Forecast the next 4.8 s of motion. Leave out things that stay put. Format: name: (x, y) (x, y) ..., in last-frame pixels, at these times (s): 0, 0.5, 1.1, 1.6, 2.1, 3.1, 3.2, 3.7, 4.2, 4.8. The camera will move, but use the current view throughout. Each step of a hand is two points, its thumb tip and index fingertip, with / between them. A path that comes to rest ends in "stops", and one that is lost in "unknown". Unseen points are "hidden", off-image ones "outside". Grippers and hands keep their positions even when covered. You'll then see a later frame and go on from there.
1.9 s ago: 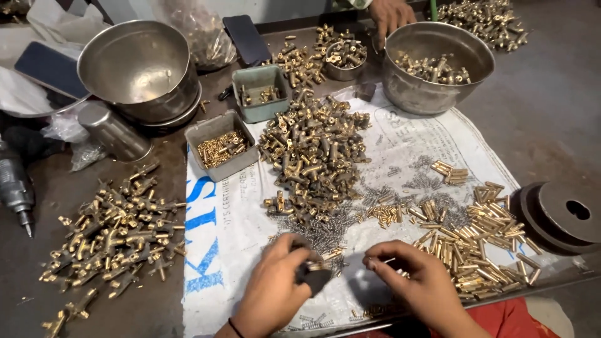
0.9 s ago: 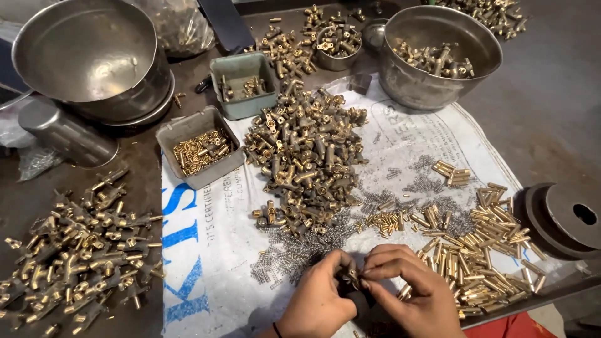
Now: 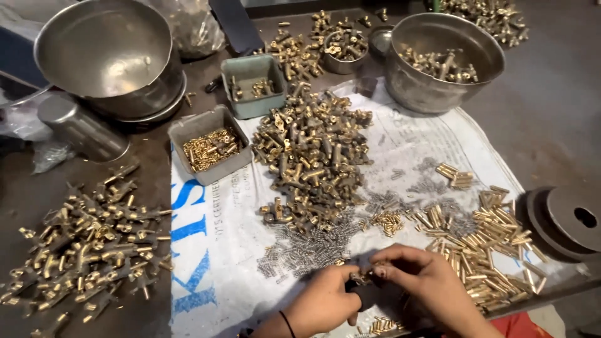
brass valve body: (359, 279) (354, 281) (346, 284) (342, 268) (342, 267) (347, 272) (346, 268) (353, 289) hidden hidden
left hand: (359, 298)/(372, 281) (371, 300)/(373, 295) (349, 266)/(367, 266) (342, 242)/(354, 268) (336, 237)/(353, 267) (347, 247)/(361, 273) (343, 246)/(358, 266) (355, 251)/(388, 258) (368, 268)/(369, 299) (359, 261)/(366, 283)
right hand: (384, 268)/(375, 258) (382, 280)/(379, 268) outside/(363, 328) outside/(367, 330) (371, 334)/(365, 320) (366, 276)/(366, 266) (360, 276)/(364, 264) (361, 276)/(359, 252) (387, 263)/(378, 238) (422, 236)/(421, 226)

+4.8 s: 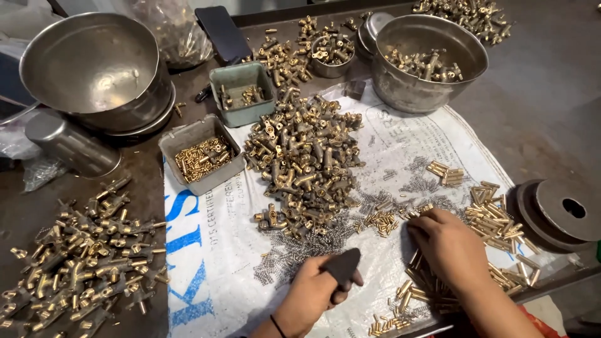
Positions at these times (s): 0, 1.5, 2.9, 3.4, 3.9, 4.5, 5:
brass valve body: (269, 218) (269, 218) (343, 276) (346, 266) (353, 269) (357, 278) (326, 288)
left hand: (350, 259)/(359, 281) (240, 218)/(246, 185) (356, 289)/(364, 278) (356, 278)/(368, 271) (358, 287)/(369, 272) (352, 303)/(365, 295) (341, 257)/(352, 268)
right hand: (412, 231)/(410, 222) (425, 265)/(425, 257) (362, 272)/(360, 258) (419, 214)/(428, 202) (401, 241)/(391, 224) (376, 276)/(370, 267) (365, 230)/(359, 220)

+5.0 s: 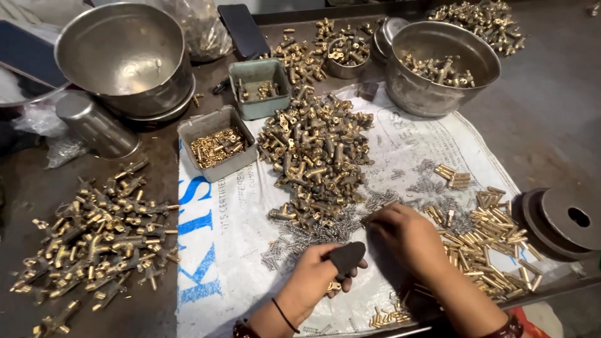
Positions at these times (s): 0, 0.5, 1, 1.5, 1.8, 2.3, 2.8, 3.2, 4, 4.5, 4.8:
brass valve body: (334, 283) (328, 277) (331, 277) (332, 280) (332, 283) (334, 290) (332, 283) (327, 283) (329, 270) stops
brass valve body: hidden hidden hidden hidden hidden hidden (358, 179) (337, 250) (324, 230) (320, 235) (317, 236)
left hand: (351, 255)/(361, 266) (334, 234)/(350, 262) (340, 244)/(351, 255) (340, 239)/(351, 263) (331, 235)/(350, 259) (350, 245)/(357, 270) (341, 235)/(355, 266) (328, 235)/(354, 245) (334, 243)/(346, 229) (336, 236)/(343, 236) (333, 238)/(343, 235)
right hand: (374, 230)/(369, 220) (366, 232)/(367, 222) (365, 235)/(361, 225) (365, 233)/(367, 220) (367, 269)/(367, 256) (359, 272)/(363, 263) (354, 186)/(356, 169) (358, 232)/(355, 216) (356, 284)/(352, 265) outside/(329, 326) (342, 328)/(336, 320)

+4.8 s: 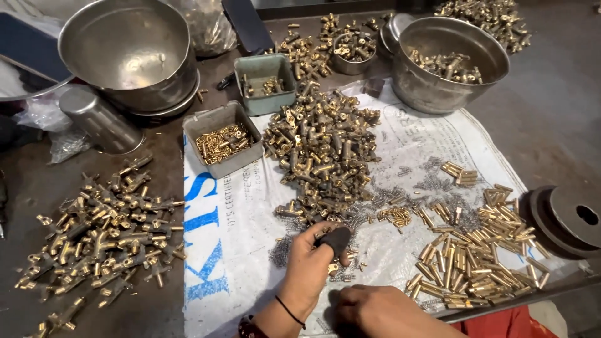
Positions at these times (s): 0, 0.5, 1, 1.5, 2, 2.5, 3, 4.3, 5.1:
brass valve body: (324, 234) (321, 231) (351, 277) (361, 281) (364, 279) (371, 275) (377, 280) (354, 268) hidden
left hand: (340, 236)/(350, 233) (337, 233)/(344, 229) (379, 290)/(386, 290) (384, 298)/(392, 296) (376, 296)/(383, 291) (386, 292)/(393, 284) (384, 299)/(386, 288) (357, 234)/(365, 265) (285, 260)/(296, 231)
right hand: (349, 326)/(342, 318) outside (437, 256)/(438, 244) (409, 259)/(409, 245) (386, 289)/(387, 281) (411, 255)/(416, 243) (406, 268)/(395, 260) (382, 277)/(378, 260) (438, 261)/(437, 252)

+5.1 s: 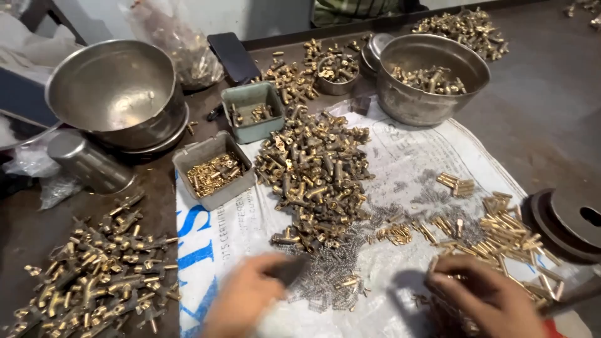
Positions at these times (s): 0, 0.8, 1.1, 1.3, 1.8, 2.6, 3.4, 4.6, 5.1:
brass valve body: (285, 238) (261, 241) (325, 269) (361, 285) (363, 277) (358, 287) (351, 280) hidden (342, 279)
left hand: (280, 293)/(290, 261) (274, 253)/(276, 236) (328, 271)/(338, 262) (367, 299)/(370, 280) (364, 285)/(365, 267) (352, 283)/(360, 275) (355, 300)/(361, 277) (370, 287)/(374, 305) (331, 244)/(353, 283)
right hand: (437, 281)/(435, 271) (403, 277)/(396, 261) (390, 247)/(386, 233) (388, 245)/(386, 230) (376, 244)/(377, 230) (375, 280)/(374, 275) (453, 230)/(460, 221) (397, 281)/(390, 260) (386, 261)/(380, 246)

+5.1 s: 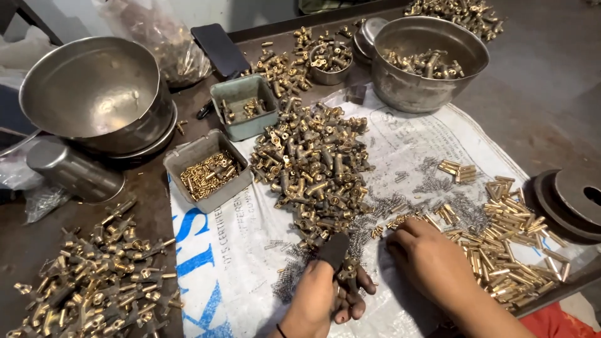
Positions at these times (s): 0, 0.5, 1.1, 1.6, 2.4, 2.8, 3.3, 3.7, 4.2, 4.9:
brass valve body: (348, 275) (354, 282) (378, 314) (350, 276) (356, 276) (360, 283) (368, 232) (375, 191) stops
brass valve body: hidden hidden hidden hidden hidden hidden (343, 257) (333, 256) (348, 259) (359, 266)
small steel spring: hidden hidden hidden hidden hidden hidden hidden hidden (375, 254) (384, 263)
left hand: (336, 240)/(360, 279) (347, 259)/(364, 279) (371, 259)/(414, 273) (343, 243)/(362, 278) (345, 251)/(362, 281) (358, 255)/(365, 292) (364, 272)/(356, 251) (356, 263)/(353, 245) (358, 271)/(363, 251) (365, 284)/(371, 260)
right hand: (392, 253)/(385, 238) (381, 288)/(371, 272) (388, 292)/(381, 293) (403, 266)/(398, 257) (375, 292)/(374, 275) (377, 286)/(382, 275) (384, 233)/(383, 217) (390, 277)/(380, 260) (388, 277)/(380, 251) (397, 269)/(394, 242)

